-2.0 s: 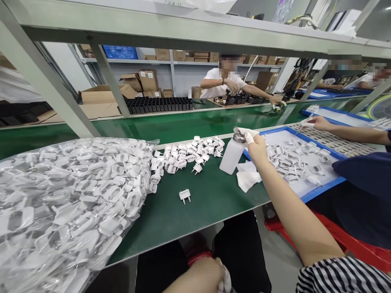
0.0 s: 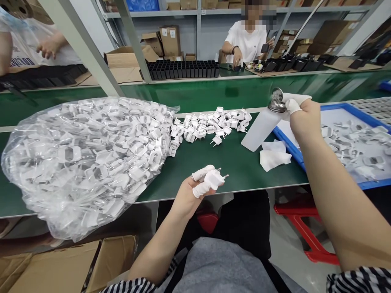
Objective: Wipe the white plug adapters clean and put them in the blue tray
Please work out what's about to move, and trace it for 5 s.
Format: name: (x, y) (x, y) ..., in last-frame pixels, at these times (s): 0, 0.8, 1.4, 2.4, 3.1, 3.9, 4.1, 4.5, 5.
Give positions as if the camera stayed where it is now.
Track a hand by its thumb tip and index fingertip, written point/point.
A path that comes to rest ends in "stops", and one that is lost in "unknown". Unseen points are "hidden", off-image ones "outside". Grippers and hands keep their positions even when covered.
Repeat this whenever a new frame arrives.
white plug adapter: (214, 179) (212, 186) (217, 188) (217, 188) (217, 189) hidden hidden hidden hidden
white wiping cloth: (296, 99) (295, 99) (295, 100) (291, 101) (294, 103) (216, 190) stops
left hand: (212, 183)/(212, 167) (211, 194)/(207, 174) (214, 194)/(213, 177) (213, 193)/(212, 175) (216, 192)/(214, 176) (210, 188)/(207, 176) (211, 190)/(209, 180) (213, 193)/(210, 180) (211, 204)/(210, 186)
right hand: (285, 101)/(275, 100) (284, 101)/(274, 102) (285, 98)/(275, 101) (288, 96)/(275, 97) (289, 97)/(275, 103) (218, 194)/(220, 171) (221, 195)/(218, 171) (223, 200)/(210, 178) (225, 202)/(207, 176)

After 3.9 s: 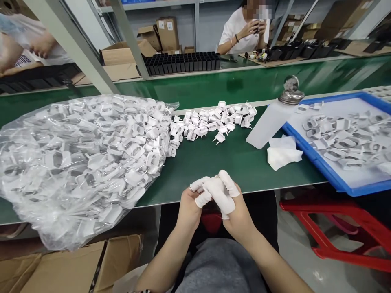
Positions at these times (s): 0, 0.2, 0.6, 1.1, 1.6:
white wiping cloth: (220, 195) (220, 194) (220, 195) (219, 197) (221, 211)
left hand: (214, 193)/(210, 179) (215, 195)/(212, 183) (217, 198)/(214, 183) (216, 210)/(214, 190) (206, 189)/(208, 181)
right hand: (222, 199)/(224, 174) (225, 199)/(222, 174) (228, 204)/(213, 182) (231, 207)/(210, 181) (217, 205)/(228, 185)

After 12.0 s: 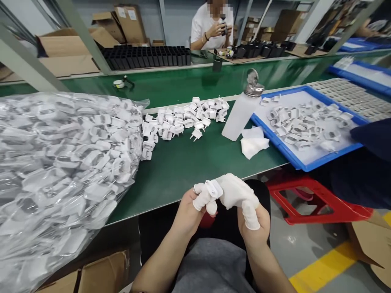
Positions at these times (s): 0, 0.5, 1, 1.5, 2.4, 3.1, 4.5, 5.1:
white plug adapter: (214, 189) (211, 202) (212, 201) (213, 200) hidden hidden (200, 195) (206, 195)
white wiping cloth: (236, 190) (238, 177) (214, 205) (220, 182) (218, 201) (221, 203) (220, 199) (224, 204)
left hand: (211, 188)/(211, 200) (206, 201)/(207, 215) (218, 210)/(211, 220) (208, 198)/(210, 207) (219, 205)/(218, 217) (212, 202)/(220, 200) (201, 200)/(205, 202) (205, 199)/(210, 193)
right hand: (242, 203)/(224, 189) (261, 182)/(247, 174) (218, 222)/(200, 208) (234, 188)/(222, 195) (232, 202)/(219, 210) (225, 218)/(215, 194) (211, 209)/(205, 186) (216, 220)/(213, 197)

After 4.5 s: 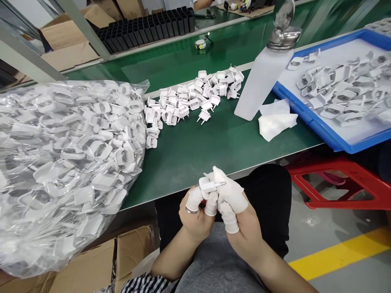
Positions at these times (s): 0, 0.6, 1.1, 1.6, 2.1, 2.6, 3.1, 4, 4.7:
white plug adapter: (208, 185) (215, 185) (219, 190) (224, 197) (222, 187) (216, 181) (224, 190) (255, 158) hidden
white wiping cloth: (231, 191) (236, 196) (232, 199) (255, 181) (275, 181) (236, 184) (266, 179) outside outside
left hand: (210, 191)/(214, 192) (214, 189)/(220, 183) (220, 197)/(227, 204) (218, 196)/(229, 190) (220, 191)/(225, 189) (218, 184)/(218, 192) (223, 193)/(225, 193) (232, 179)/(236, 167) (371, 93)/(350, 92)
right hand: (220, 202)/(213, 176) (226, 213)/(222, 189) (241, 219)/(216, 185) (277, 183)/(252, 178) (309, 183)/(256, 178) (235, 197)/(228, 169) (289, 183)/(266, 177) outside outside

